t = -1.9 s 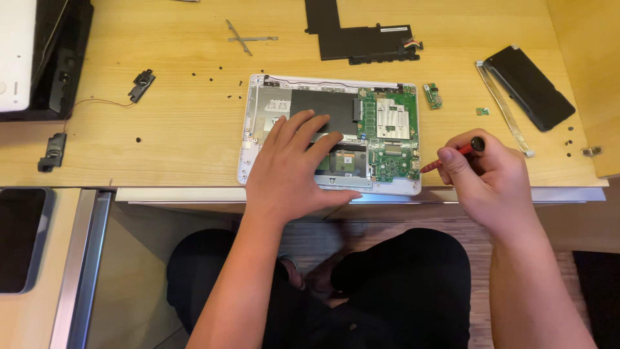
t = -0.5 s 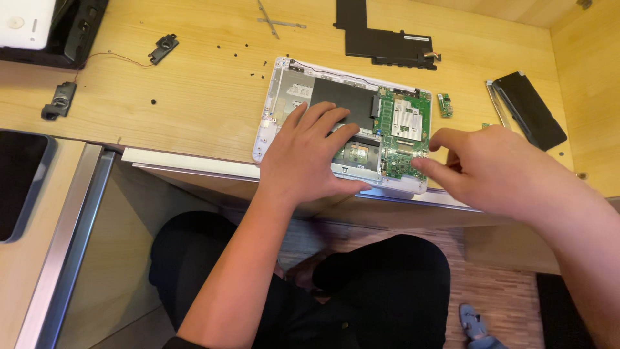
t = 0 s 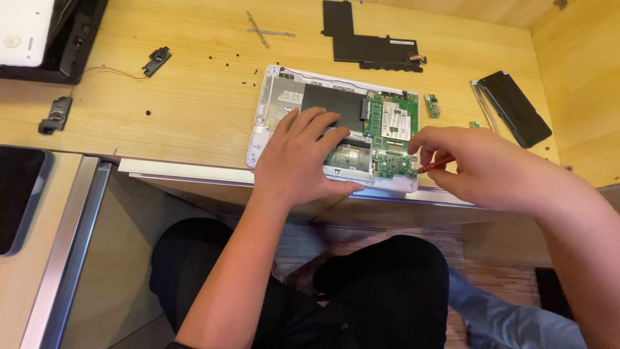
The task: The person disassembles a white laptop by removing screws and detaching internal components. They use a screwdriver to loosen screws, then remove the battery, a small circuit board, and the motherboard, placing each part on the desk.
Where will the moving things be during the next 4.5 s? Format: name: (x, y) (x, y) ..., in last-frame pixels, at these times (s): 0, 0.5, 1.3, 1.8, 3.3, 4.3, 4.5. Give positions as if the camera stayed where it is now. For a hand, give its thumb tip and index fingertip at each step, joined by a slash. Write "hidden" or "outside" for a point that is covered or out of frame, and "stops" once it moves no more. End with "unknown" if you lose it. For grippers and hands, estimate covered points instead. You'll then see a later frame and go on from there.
red precision screwdriver: (436, 165) (442, 159) (460, 159) (456, 179) hidden (401, 162) (396, 166)
left hand: (356, 190)/(344, 134) (356, 188)/(344, 134) (358, 187)/(344, 136) (404, 187)/(395, 166) (209, 99)/(191, 89) (205, 103)/(190, 88) (204, 103)/(190, 88)
right hand: (422, 171)/(414, 159) (422, 163)/(414, 150) (441, 162)/(436, 166) (437, 178)/(435, 177) (383, 164)/(416, 183) (381, 169)/(383, 166) (389, 168)/(371, 160)

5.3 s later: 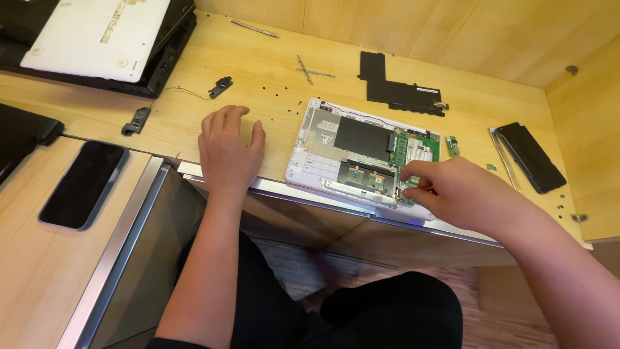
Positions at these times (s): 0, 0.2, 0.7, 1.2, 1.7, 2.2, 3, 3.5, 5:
red precision screwdriver: (426, 189) (434, 184) (435, 190) (435, 188) (434, 182) (447, 185) (430, 156) (431, 146) hidden
left hand: (257, 126)/(249, 114) (257, 126)/(249, 115) (256, 127)/(249, 115) (256, 126)/(250, 115) (358, 209)/(354, 182) (302, 151)/(303, 149) (277, 116)/(259, 102) stops
right hand: (406, 192)/(404, 187) (414, 190)/(411, 185) (413, 193)/(408, 192) (418, 189)/(412, 193) (410, 188)/(403, 183) (424, 188)/(417, 181) (414, 162)/(409, 155) (414, 152)/(409, 153) (400, 147)/(413, 166)

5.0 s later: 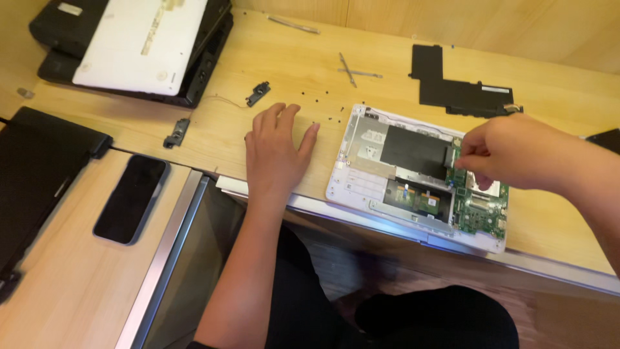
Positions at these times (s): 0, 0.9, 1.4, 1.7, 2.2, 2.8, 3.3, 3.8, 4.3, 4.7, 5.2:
red precision screwdriver: hidden hidden hidden (474, 158) (524, 165) (566, 174) (556, 179) (554, 179) (553, 179) (536, 173) (532, 177)
left hand: (315, 125)/(298, 108) (318, 122)/(298, 107) (316, 123)/(298, 109) (315, 123)/(297, 110) (362, 156)/(359, 135) (323, 123)/(320, 123) (318, 125)/(305, 108) stops
right hand: (461, 159)/(476, 182) (471, 156)/(459, 151) (471, 168)/(457, 151) (467, 158)/(466, 152) (501, 155)/(487, 158) (541, 183)/(534, 180) (537, 182)/(534, 193) (536, 184)/(534, 194) (537, 185)/(537, 199) (532, 176)/(526, 189) (510, 178)/(518, 178)

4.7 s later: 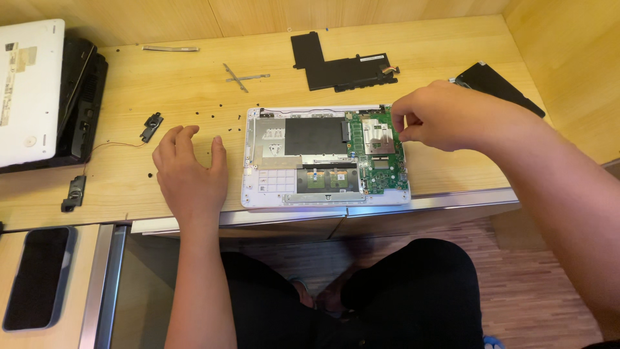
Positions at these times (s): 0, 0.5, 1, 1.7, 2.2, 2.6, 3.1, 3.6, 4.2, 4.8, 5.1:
red precision screwdriver: (411, 126) (410, 130) (409, 134) (411, 133) (414, 129) (413, 131) (418, 129) (422, 127) (253, 129) (342, 87) (385, 91)
left hand: (215, 141)/(197, 130) (216, 142)/(198, 130) (210, 145)/(195, 129) (210, 146)/(193, 129) (205, 145)/(192, 129) (179, 148)/(181, 131) (183, 145)/(182, 131) (184, 144)/(182, 131) (245, 160)/(221, 136) (198, 140)/(203, 139) (199, 149)/(209, 156)
right hand: (408, 130)/(409, 143) (392, 138)/(402, 134) (405, 125)/(401, 131) (406, 123)/(401, 118) (405, 129)/(390, 112) (415, 133)/(388, 116) (418, 130)/(395, 132) (419, 129)/(398, 132) (249, 138)/(247, 128) (336, 94)/(329, 88) (378, 96)/(368, 93)

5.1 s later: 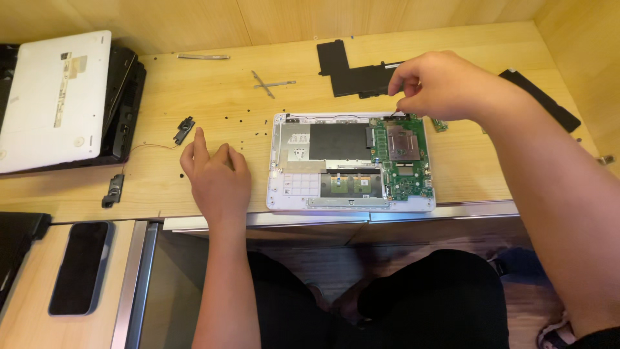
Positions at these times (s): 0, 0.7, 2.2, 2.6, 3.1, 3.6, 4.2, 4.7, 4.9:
red precision screwdriver: (411, 98) (396, 101) (383, 107) (383, 108) (384, 103) (387, 100) (391, 98) (309, 120) (283, 133)
left hand: (227, 152)/(236, 159) (235, 151)/(225, 142) (240, 151)/(230, 140) (240, 149)/(231, 140) (240, 149)/(230, 140) (239, 149)/(231, 140) (238, 148)/(229, 140) (270, 157)/(253, 139) (268, 153)/(257, 140)
right hand: (404, 103)/(394, 99) (390, 111)/(383, 100) (396, 105)/(394, 111) (391, 105)/(370, 102) (391, 108)/(371, 97) (378, 109)/(371, 98) (393, 107)/(387, 97) (301, 131)/(291, 117) (275, 143)/(264, 128)

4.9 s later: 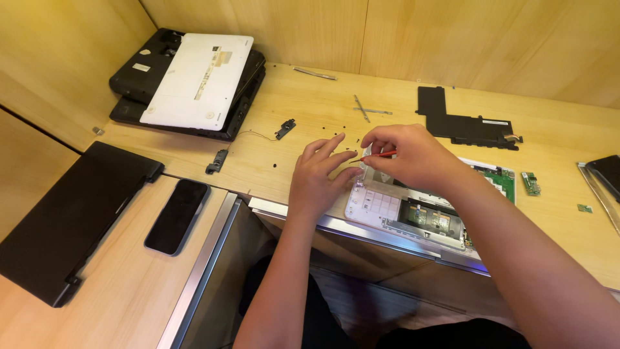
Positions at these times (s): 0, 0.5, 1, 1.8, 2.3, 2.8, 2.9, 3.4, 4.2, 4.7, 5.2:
red precision screwdriver: (382, 154) (506, 149) (530, 160) (522, 161) hidden hidden hidden (511, 160) (521, 155) (526, 152) (496, 163)
left hand: (359, 168)/(354, 154) (330, 153)/(327, 155) (334, 156)/(323, 146) stops
right hand: (371, 161)/(364, 146) (504, 154)/(499, 164) (525, 172)/(530, 176) (525, 164)/(521, 168) (524, 159)/(517, 171) (517, 143)/(504, 149) (509, 136)/(519, 147) (507, 137)/(522, 160) (533, 158)/(512, 153) (524, 161)/(517, 160) (501, 172)/(501, 168)

